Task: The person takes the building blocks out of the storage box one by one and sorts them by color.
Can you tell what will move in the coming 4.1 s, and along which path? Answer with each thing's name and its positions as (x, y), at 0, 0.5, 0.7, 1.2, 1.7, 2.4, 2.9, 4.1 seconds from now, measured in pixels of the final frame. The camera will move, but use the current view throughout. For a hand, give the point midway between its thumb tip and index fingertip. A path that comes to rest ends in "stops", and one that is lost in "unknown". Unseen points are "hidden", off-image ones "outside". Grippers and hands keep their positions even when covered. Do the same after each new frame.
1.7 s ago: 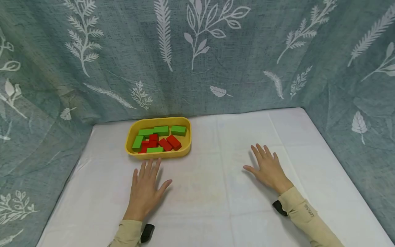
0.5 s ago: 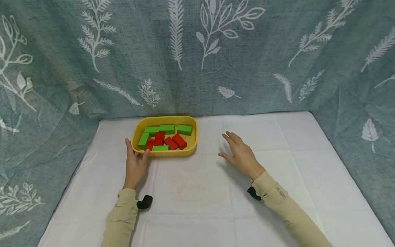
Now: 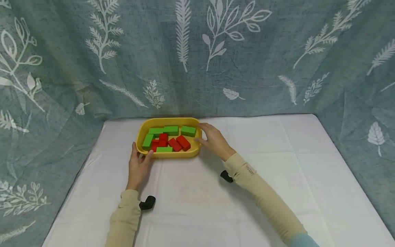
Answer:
green rectangular block: (188, 131) (186, 130) (186, 130) (184, 131) (189, 127) (205, 122) (215, 126) (217, 129)
right hand: (188, 132) (179, 132) (180, 133) (181, 131) (184, 124) (201, 120) (211, 123) (211, 123)

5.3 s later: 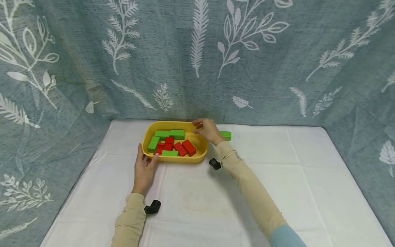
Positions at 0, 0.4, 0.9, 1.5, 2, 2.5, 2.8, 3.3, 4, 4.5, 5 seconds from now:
green rectangular block: (178, 134) (178, 134) (176, 134) (178, 133) (190, 131) (201, 128) (210, 127) (227, 127) (246, 131) (247, 135) (247, 135)
right hand: (185, 127) (178, 131) (174, 134) (175, 130) (187, 129) (198, 126) (208, 125) (224, 124) (242, 129) (243, 133) (243, 132)

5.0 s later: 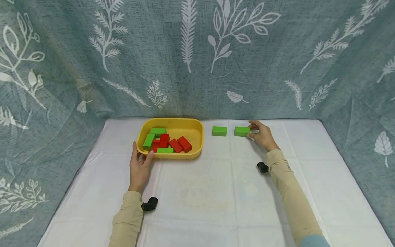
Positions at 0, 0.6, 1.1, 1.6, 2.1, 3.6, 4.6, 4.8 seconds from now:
light green rectangular block: (165, 150) (165, 150) (165, 150) (165, 150) (165, 150) (165, 150) (169, 146) (173, 145)
right hand: (238, 128) (235, 126) (224, 124) (209, 128) (197, 130) (164, 147) (164, 143) (168, 142)

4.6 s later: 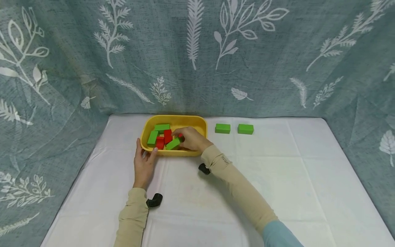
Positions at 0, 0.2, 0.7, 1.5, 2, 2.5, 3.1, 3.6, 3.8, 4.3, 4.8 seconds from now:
light green rectangular block: (173, 143) (177, 143) (187, 136) (210, 126) (226, 125) (241, 124) (259, 126) (269, 127) (270, 129) stops
right hand: (168, 141) (171, 139) (184, 132) (206, 124) (221, 123) (235, 123) (253, 124) (262, 125) (264, 127) (264, 128) (260, 124)

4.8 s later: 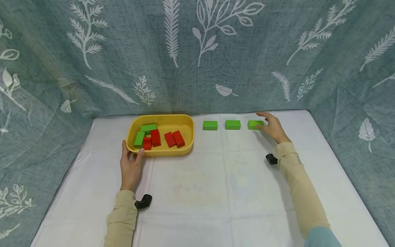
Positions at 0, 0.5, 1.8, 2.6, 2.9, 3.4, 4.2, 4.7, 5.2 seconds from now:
green rectangular block: (149, 128) (149, 128) (149, 128) (149, 128) (149, 127) (150, 125) (171, 122) (187, 120) (205, 119)
right hand: (246, 119) (229, 116) (170, 118) (150, 125) (147, 129) (147, 123) (169, 120) (184, 117) (202, 117)

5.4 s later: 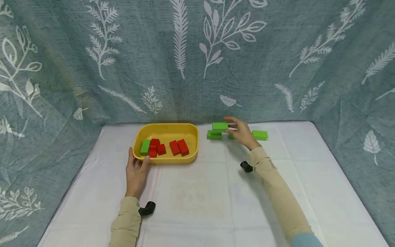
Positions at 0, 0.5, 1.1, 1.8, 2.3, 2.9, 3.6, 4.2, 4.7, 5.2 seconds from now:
green rectangular block: (220, 127) (240, 128) (261, 129) (279, 132) (281, 135) stops
right hand: (216, 125) (237, 127) (256, 128) (274, 131) (276, 134) (273, 133) (237, 127) (200, 128) (183, 131) (159, 140)

